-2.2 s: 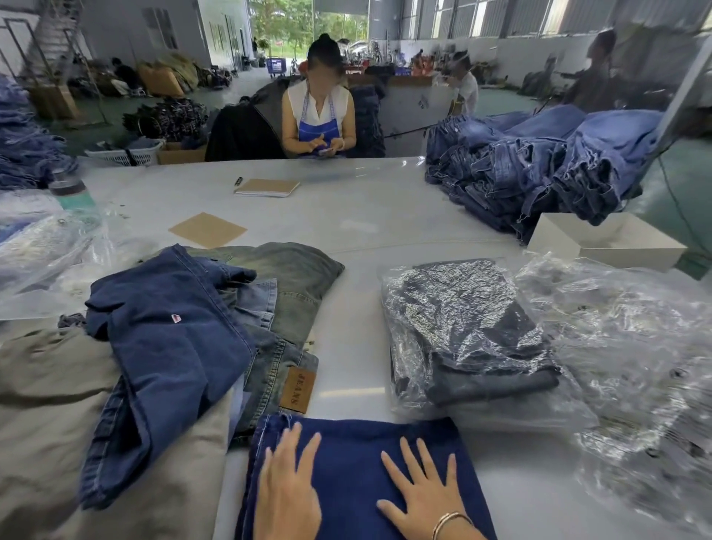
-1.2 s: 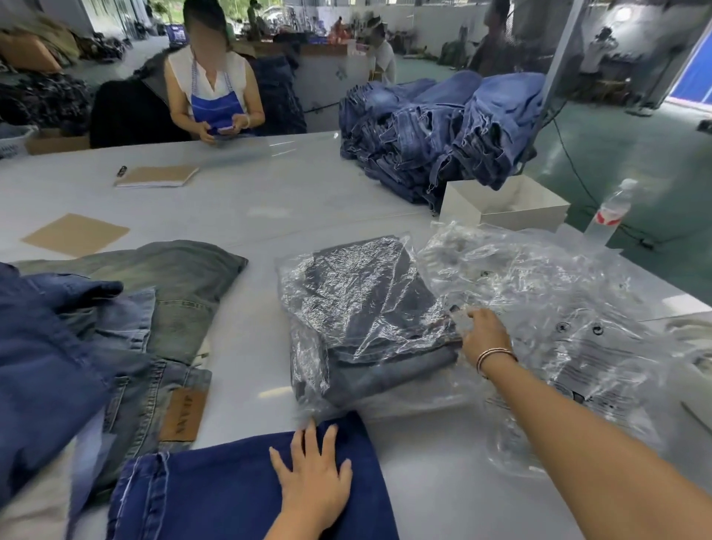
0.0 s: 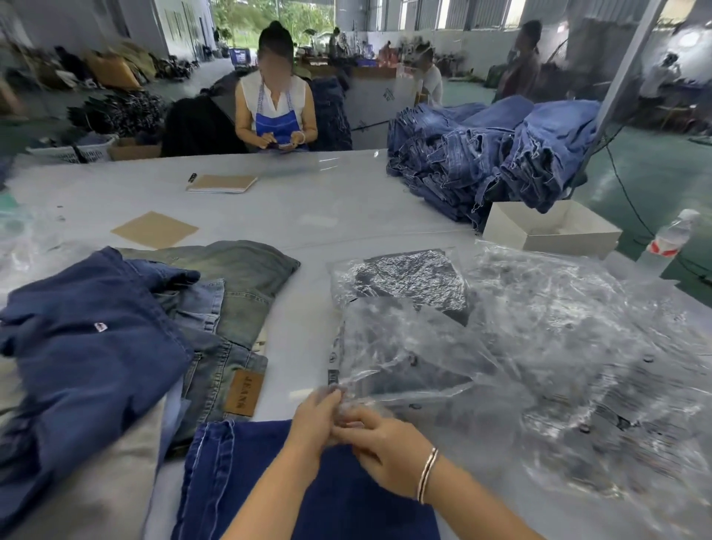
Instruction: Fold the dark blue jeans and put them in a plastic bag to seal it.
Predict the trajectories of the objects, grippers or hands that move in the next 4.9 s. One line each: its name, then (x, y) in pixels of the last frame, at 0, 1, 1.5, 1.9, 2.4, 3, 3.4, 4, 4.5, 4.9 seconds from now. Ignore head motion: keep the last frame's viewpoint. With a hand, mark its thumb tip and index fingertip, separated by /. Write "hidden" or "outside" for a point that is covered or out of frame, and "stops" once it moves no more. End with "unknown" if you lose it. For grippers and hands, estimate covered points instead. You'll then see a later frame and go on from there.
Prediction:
folded dark blue jeans: (317, 490) (317, 490) (317, 490) (317, 490) (316, 492) (287, 485) (265, 476) (269, 430) (300, 415) (289, 453)
clear plastic zip bag: (428, 373) (249, 374) (235, 397) (212, 405) (218, 415) (201, 403) (174, 396) (141, 392) (123, 359) (128, 392)
left hand: (342, 392)/(347, 389) (130, 353)/(98, 308) (236, 422)/(171, 362) (273, 445)/(268, 397) (269, 453)/(274, 438) (280, 444)/(283, 449) (273, 421)/(282, 428) (232, 381)/(239, 369) (184, 343)/(209, 322) (248, 362)/(276, 345)
right hand: (358, 443)/(331, 433) (356, 378)/(350, 385) (310, 415)/(318, 400) (324, 413)/(313, 410) (365, 479)/(377, 454) (287, 451)/(313, 384) (272, 420)/(275, 383) (285, 340)/(306, 337) (310, 327)/(320, 314) (272, 396)/(263, 343)

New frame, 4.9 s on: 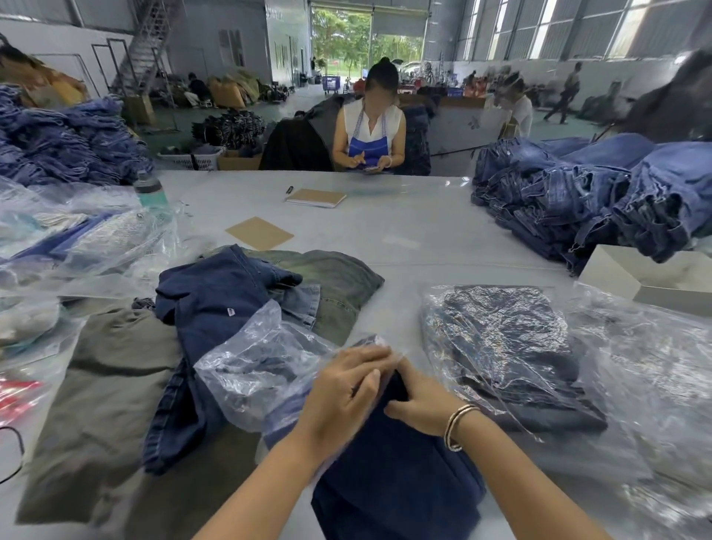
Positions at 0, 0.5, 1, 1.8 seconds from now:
folded dark blue jeans: (389, 462) (387, 480) (375, 468) (379, 481)
clear plastic zip bag: (278, 373) (327, 394) (332, 395) (372, 380)
left hand: (377, 368)/(397, 356) (384, 444)/(368, 401) (419, 457)/(443, 438) (315, 422)/(299, 432)
right hand: (381, 404)/(374, 352) (410, 478)/(411, 452) (413, 448)/(409, 435) (421, 501)/(437, 495)

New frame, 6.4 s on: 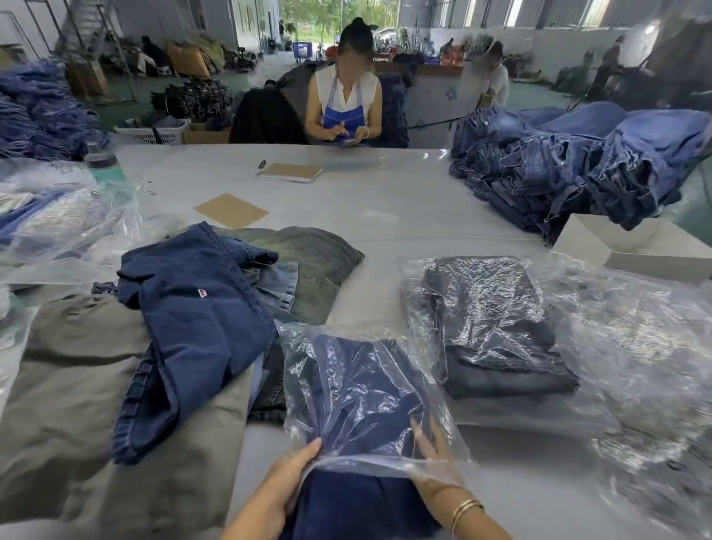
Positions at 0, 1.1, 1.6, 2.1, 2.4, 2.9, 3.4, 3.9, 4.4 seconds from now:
folded dark blue jeans: (362, 440) (365, 425) (364, 396) (370, 379) (374, 370) (369, 334) (381, 347) (387, 347) (399, 382)
clear plastic zip bag: (367, 399) (380, 393) (383, 377) (375, 363) (391, 362) (369, 342) (372, 353) (381, 344) (418, 373)

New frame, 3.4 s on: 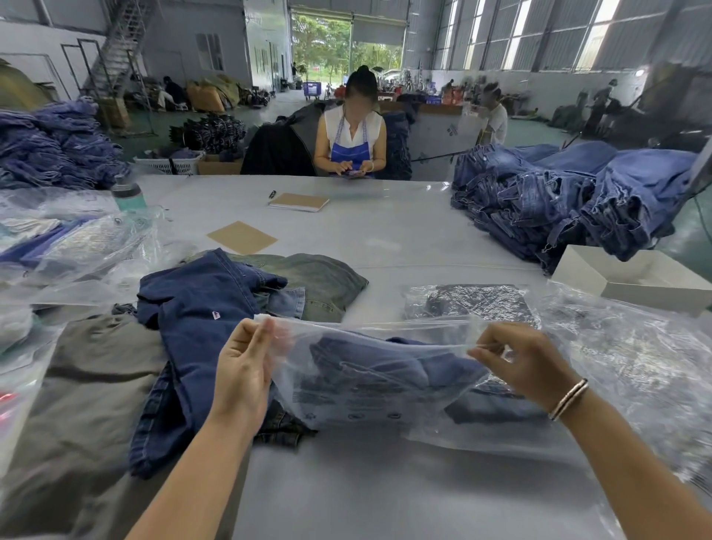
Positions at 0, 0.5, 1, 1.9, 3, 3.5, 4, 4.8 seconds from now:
folded dark blue jeans: (384, 367) (390, 367) (401, 399) (375, 370) (357, 356) (505, 222) (499, 333) (487, 344)
clear plastic zip bag: (376, 373) (384, 364) (418, 391) (381, 367) (357, 363) (505, 221) (491, 337) (487, 346)
left hand: (269, 319)/(276, 334) (290, 304)/(308, 308) (324, 316)/(336, 317) (279, 287)/(273, 287) (363, 332)/(354, 262) (467, 218)/(465, 203) (477, 421)/(491, 394) (485, 380)/(457, 338)
right hand: (471, 355)/(485, 356) (504, 308)/(505, 299) (308, 305)/(311, 313) (426, 327)/(429, 337) (411, 320)/(411, 318) (543, 221)/(542, 201) (544, 374)/(531, 370) (473, 355)/(485, 331)

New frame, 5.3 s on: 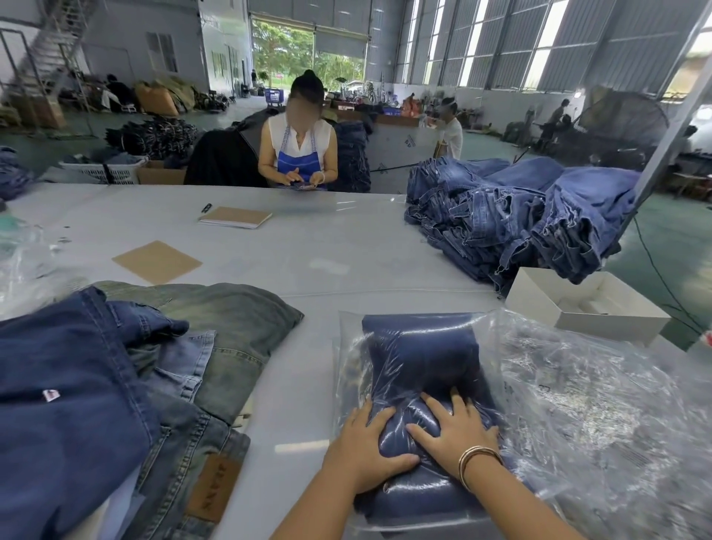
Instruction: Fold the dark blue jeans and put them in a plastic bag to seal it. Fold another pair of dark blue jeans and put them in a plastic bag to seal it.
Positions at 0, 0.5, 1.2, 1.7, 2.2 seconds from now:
dark blue jeans with sticker: (61, 412) (61, 412) (17, 419) (129, 489) (195, 497)
left hand: (417, 459)/(391, 402) (340, 487)/(336, 438) (60, 490)/(73, 455) outside (116, 523)/(117, 516)
right hand: (407, 424)/(423, 391) (405, 419)/(427, 385) outside outside outside

